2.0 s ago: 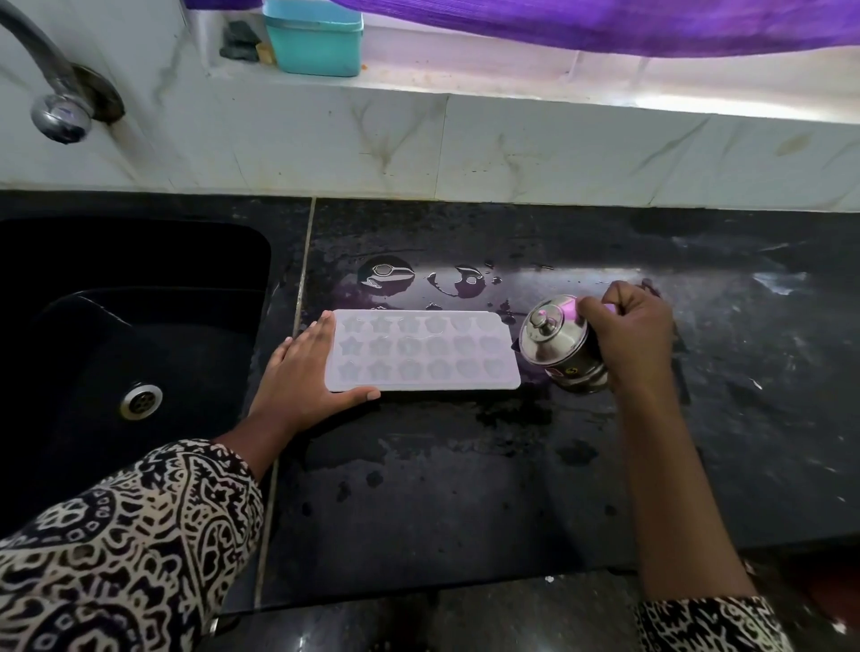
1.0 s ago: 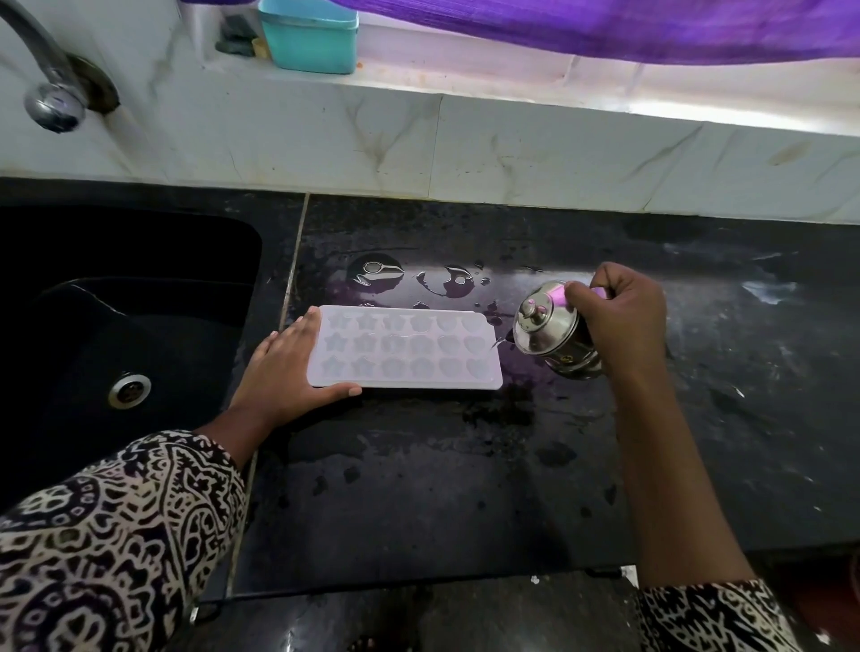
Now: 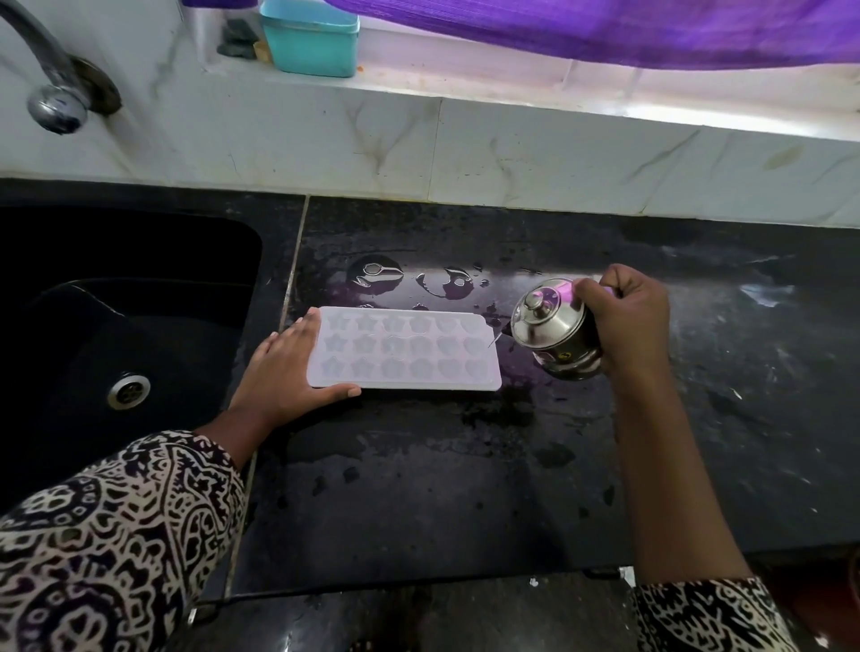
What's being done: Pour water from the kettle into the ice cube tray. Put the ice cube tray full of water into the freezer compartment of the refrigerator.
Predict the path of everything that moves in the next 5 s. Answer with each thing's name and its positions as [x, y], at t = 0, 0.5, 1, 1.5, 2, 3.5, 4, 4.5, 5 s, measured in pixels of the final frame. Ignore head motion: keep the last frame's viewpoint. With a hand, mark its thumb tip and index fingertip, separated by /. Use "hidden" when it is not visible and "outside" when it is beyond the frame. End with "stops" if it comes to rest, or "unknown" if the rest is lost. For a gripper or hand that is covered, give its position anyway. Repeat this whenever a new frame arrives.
small steel kettle with pink handle: [556, 329] [548, 334] [522, 304] [423, 266] [413, 272] stops
left hand: [357, 388]/[314, 309] [357, 387]/[315, 309] [358, 387]/[315, 308] [356, 386]/[311, 307] [355, 384]/[307, 307] [298, 336]/[299, 315] [312, 340]/[321, 326] [311, 336]/[314, 318] [310, 333]/[310, 315]
right hand: [578, 287]/[601, 301] [558, 290]/[582, 305] [550, 266]/[569, 278] [445, 233]/[450, 236] [429, 242]/[433, 244] [503, 352]/[503, 340] [490, 344]/[489, 336] [492, 338]/[488, 338] [490, 328]/[487, 327]

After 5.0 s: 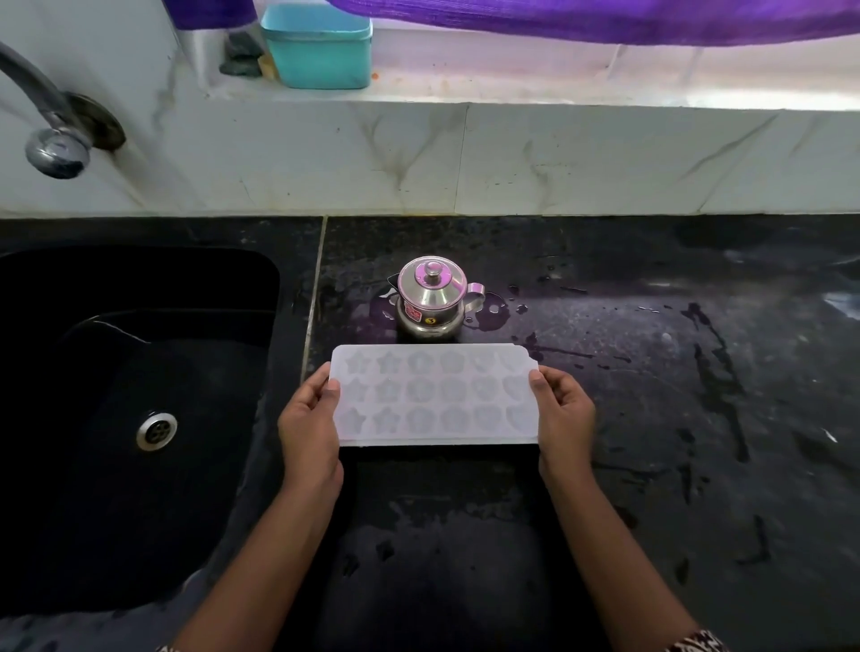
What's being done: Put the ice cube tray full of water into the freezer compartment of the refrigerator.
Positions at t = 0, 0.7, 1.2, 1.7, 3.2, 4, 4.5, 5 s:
white ice cube tray: [434, 394] [428, 379] [404, 391] [298, 434] outside hidden hidden hidden
left hand: [334, 383]/[333, 362] [319, 372]/[329, 355] [282, 396]/[298, 370] [132, 465]/[161, 427] outside unknown
right hand: [534, 370]/[529, 369] [533, 357]/[522, 342] [518, 376]/[502, 354] [419, 409]/[399, 387] outside unknown

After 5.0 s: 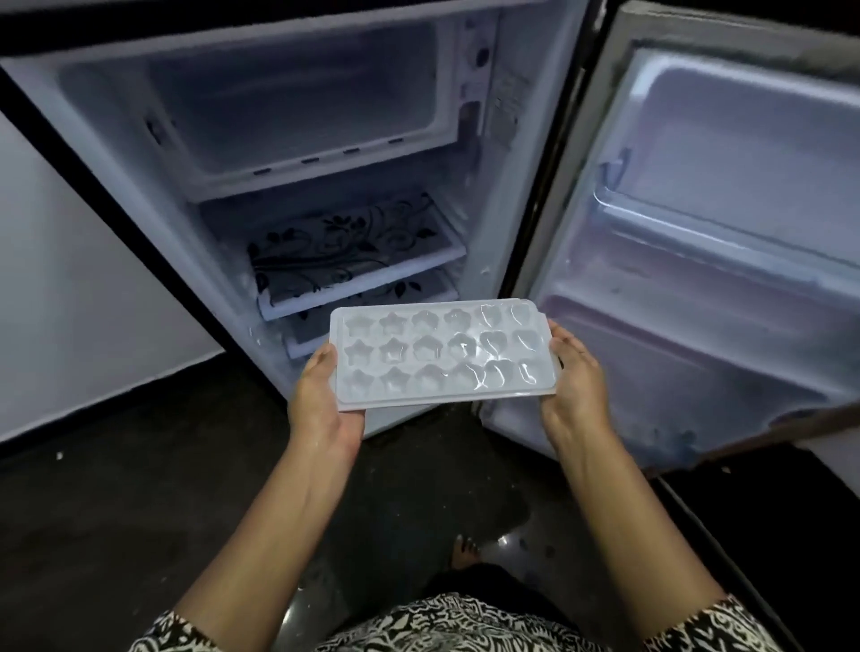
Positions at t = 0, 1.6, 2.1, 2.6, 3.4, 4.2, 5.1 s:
white ice cube tray: [442, 354] hidden hidden [316, 113] [299, 114] [313, 108] [314, 97]

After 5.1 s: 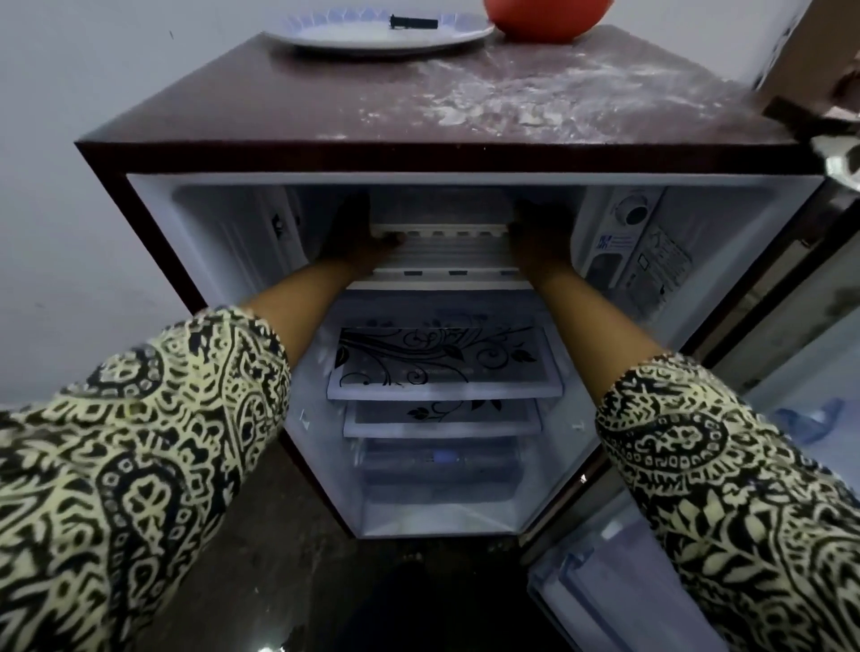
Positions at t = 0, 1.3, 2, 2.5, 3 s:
white ice cube tray: [441, 214] [450, 239] [450, 239] hidden hidden
maroon refrigerator door: [800, 410] outside hidden outside [462, 428]
left hand: [402, 233]/[362, 188] outside unknown
right hand: [519, 219]/[519, 199] outside unknown

